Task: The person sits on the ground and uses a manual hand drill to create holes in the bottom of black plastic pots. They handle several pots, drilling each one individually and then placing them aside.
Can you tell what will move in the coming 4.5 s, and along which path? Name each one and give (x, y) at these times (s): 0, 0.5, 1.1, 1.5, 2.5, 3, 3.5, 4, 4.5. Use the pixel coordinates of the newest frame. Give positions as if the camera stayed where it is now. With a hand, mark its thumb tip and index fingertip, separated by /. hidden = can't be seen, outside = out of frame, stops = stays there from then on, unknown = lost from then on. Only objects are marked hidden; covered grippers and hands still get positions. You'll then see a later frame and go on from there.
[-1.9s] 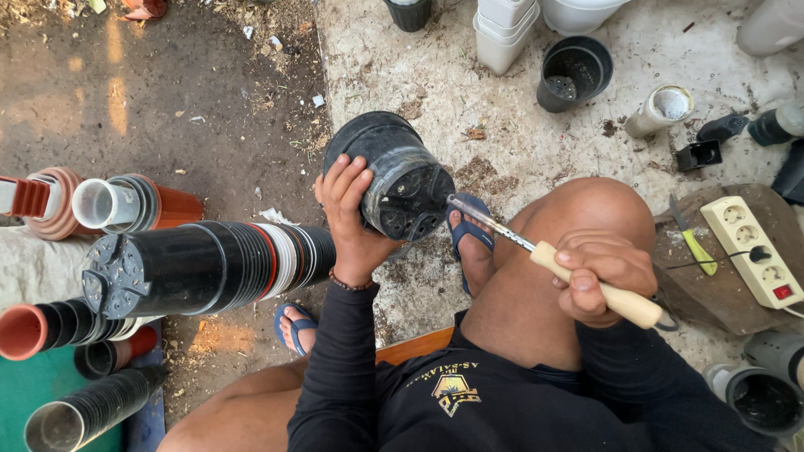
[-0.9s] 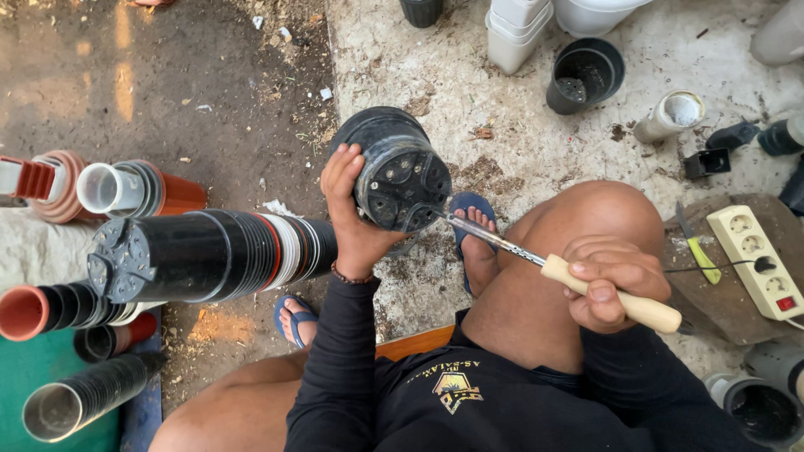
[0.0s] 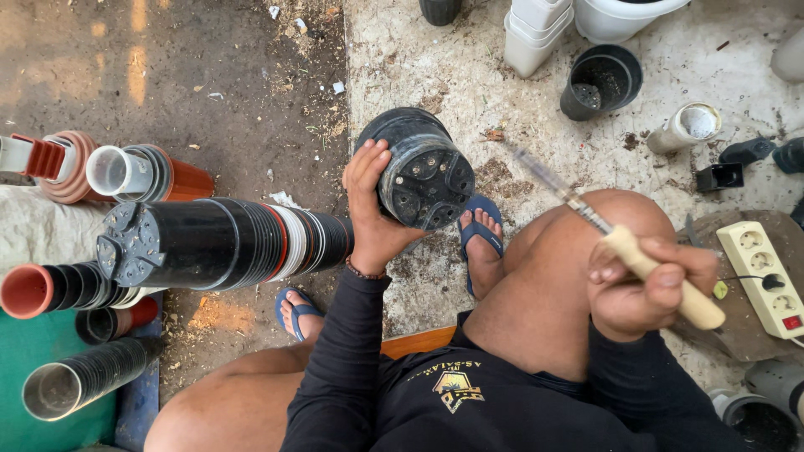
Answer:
soldering iron with wooden handle: (618, 239) (558, 276) (561, 275) (563, 278) (569, 273) (563, 278) (698, 229) (795, 214) (803, 201)
black plastic pot: (413, 168) (423, 167) (423, 167) (419, 168) (416, 167) (415, 168) (422, 172) (572, 92) (598, 80)
left hand: (442, 210)/(386, 153) (451, 213)/(417, 164) (446, 209)/(429, 168) (447, 209)/(419, 163) (447, 209)/(405, 158) (443, 208)/(400, 157) (449, 207)/(392, 152) (592, 134)/(606, 58) (610, 117)/(645, 92)
right hand: (668, 272)/(655, 253) (595, 295)/(585, 278) (597, 283)/(583, 275) (603, 293)/(588, 281) (607, 278)/(590, 273) (603, 288)/(584, 281) (740, 278)/(727, 255) outside outside

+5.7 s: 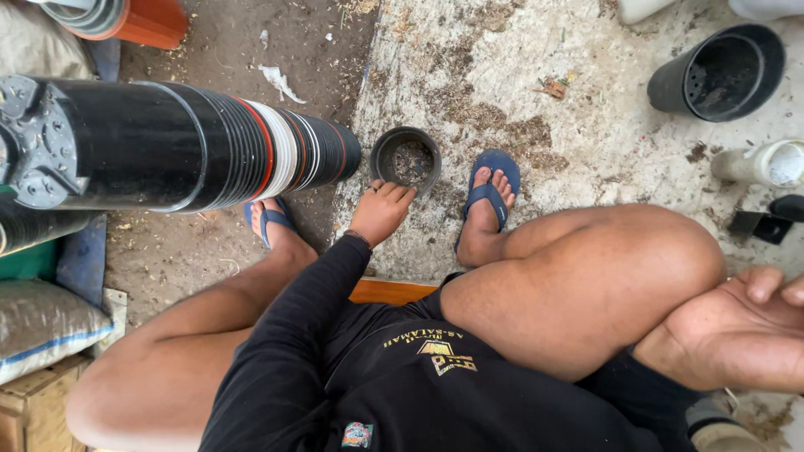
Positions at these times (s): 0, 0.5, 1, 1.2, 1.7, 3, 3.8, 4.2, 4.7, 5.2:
soldering iron with wooden handle: hidden outside (803, 341) (717, 293) (726, 298) (714, 299) stops
black plastic pot with white label: (406, 159) (416, 150) (448, 151) (456, 163) (464, 168) hidden hidden hidden (535, 86) (549, 78)
black plastic pot: (406, 166) (415, 155) (457, 163) (457, 169) (464, 174) (481, 131) (494, 141) (518, 138) (505, 117) (474, 62)
left hand: (404, 208)/(412, 191) (415, 196)/(415, 192) (446, 192)/(445, 182) (459, 203)/(464, 190) (473, 205)/(413, 153) (480, 171)/(462, 99) (490, 173)/(468, 114) (518, 170)/(492, 109) (503, 154)/(482, 82) (465, 118)/(423, 58)
right hand: outside outside outside (773, 325)/(753, 307) (795, 334)/(749, 307) (494, 109)/(494, 116) (540, 105)/(529, 114) (556, 117)/(542, 121) (541, 85)/(529, 91) (607, 64)/(588, 64)

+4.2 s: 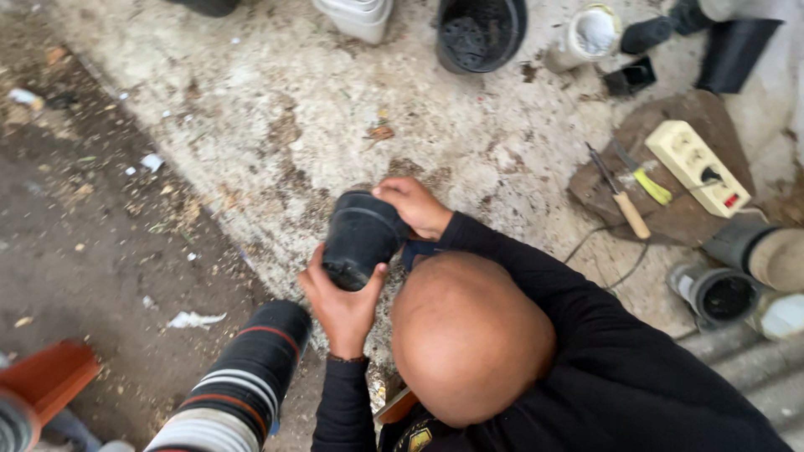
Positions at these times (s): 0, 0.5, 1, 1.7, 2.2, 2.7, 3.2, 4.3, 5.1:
black plastic pot with white label: hidden (337, 198) (346, 163) (336, 145) (326, 153) (317, 168) (313, 174) (399, 98) (447, 20)
black plastic pot: (361, 240) (334, 242) (267, 246) (262, 248) (287, 256) (253, 281) (253, 281) (289, 260) (283, 252)
left hand: (383, 266)/(320, 245) (359, 275)/(289, 251) (304, 288)/(225, 286) (291, 252)/(222, 251) (319, 255)/(260, 244) (311, 245)/(242, 222) (304, 249)/(247, 226) (304, 259)/(252, 242) (239, 292)/(266, 248)
right hand: (373, 191)/(367, 200) (338, 183)/(335, 193) (368, 122)/(357, 132) (352, 96)/(337, 107) (327, 93)/(317, 115) (310, 97)/(295, 125) (301, 100)/(287, 130) (435, 65)/(437, 75) (385, 124)/(385, 111)

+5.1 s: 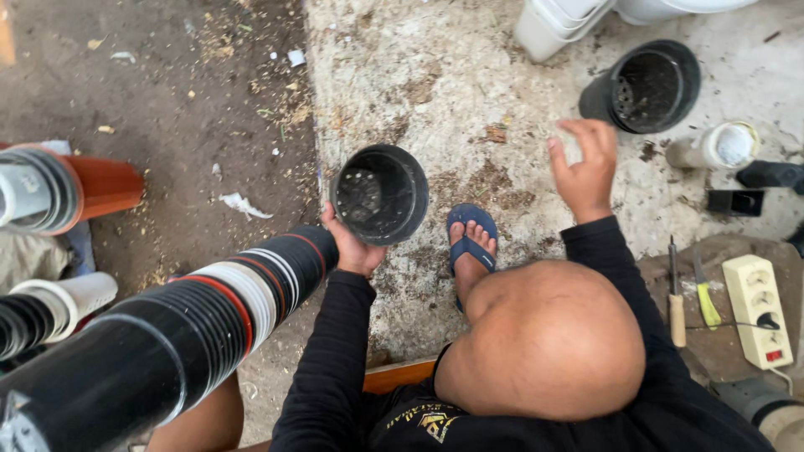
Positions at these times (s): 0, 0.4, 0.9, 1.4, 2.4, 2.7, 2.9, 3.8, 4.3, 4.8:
black plastic pot: (378, 195) (401, 173) (466, 132) (489, 115) (439, 110) (444, 144) (449, 164) (434, 271) (389, 281) (373, 276)
left hand: (326, 204)/(366, 183) (349, 187)/(395, 171) (354, 181)/(381, 170) (348, 174)/(373, 164) (405, 175)/(379, 135) (464, 221)/(395, 144) (475, 230)/(401, 154) (470, 270)/(421, 267) (431, 274)/(365, 270) (420, 270)/(345, 278)
right hand: (549, 137)/(558, 126) (435, 223)/(441, 197) (498, 91)/(476, 97) (496, 72)/(475, 80) (486, 58)/(464, 74) (500, 68)/(472, 86) (508, 77)/(480, 98) (503, 345)/(506, 350) (464, 332)/(453, 352) (456, 318)/(457, 326)

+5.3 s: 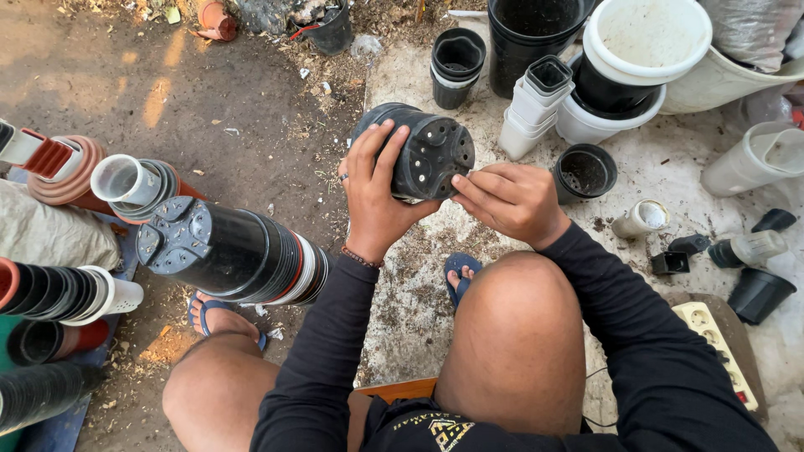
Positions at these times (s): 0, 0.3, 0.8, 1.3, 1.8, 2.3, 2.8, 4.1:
black plastic pot: (413, 152) (414, 151) (415, 154) (418, 152) (408, 151) (416, 157) (416, 164) (429, 202)
left hand: (436, 194)/(404, 130) (435, 193)/(403, 129) (441, 196)/(405, 129) (440, 196)/(406, 132) (432, 201)/(410, 140) (441, 207)/(424, 147) (431, 208)/(408, 145) (438, 234)/(414, 175)
right hand: (458, 194)/(455, 180) (456, 195)/(452, 179) (457, 200)/(444, 187) (463, 204)/(475, 195) (456, 207)/(451, 191) (437, 202)/(433, 171) (470, 204)/(488, 202) (656, 355)/(628, 342)

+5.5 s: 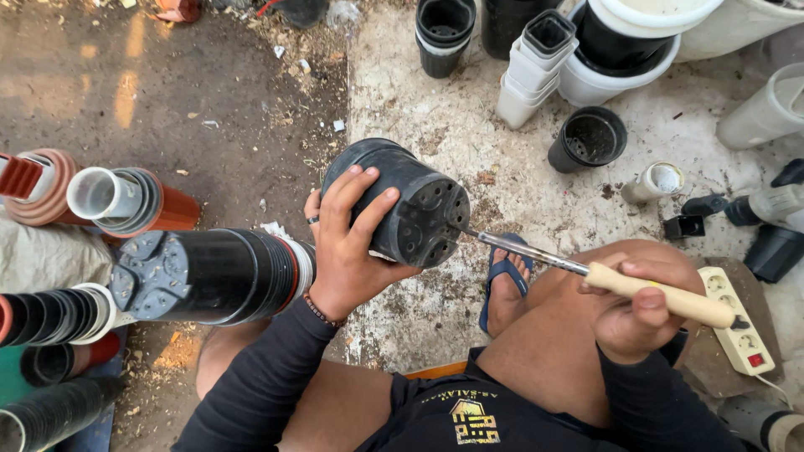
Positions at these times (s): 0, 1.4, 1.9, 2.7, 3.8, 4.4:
soldering iron with wooden handle: (595, 274) (569, 287) (590, 295) (578, 298) (600, 297) (590, 290)
black plastic pot: (396, 201) (402, 204) (409, 213) (418, 218) (417, 216) (424, 222)
left hand: (424, 257)/(394, 193) (428, 257)/(414, 206) (433, 266)/(425, 212) (437, 276)/(443, 226) (429, 276)/(417, 202) (436, 283)/(430, 213)
right hand: (657, 296)/(632, 268) (616, 319)/(604, 280) (650, 334)/(629, 292) (630, 329)/(614, 290) (666, 335)/(646, 291) (644, 333)/(629, 285)

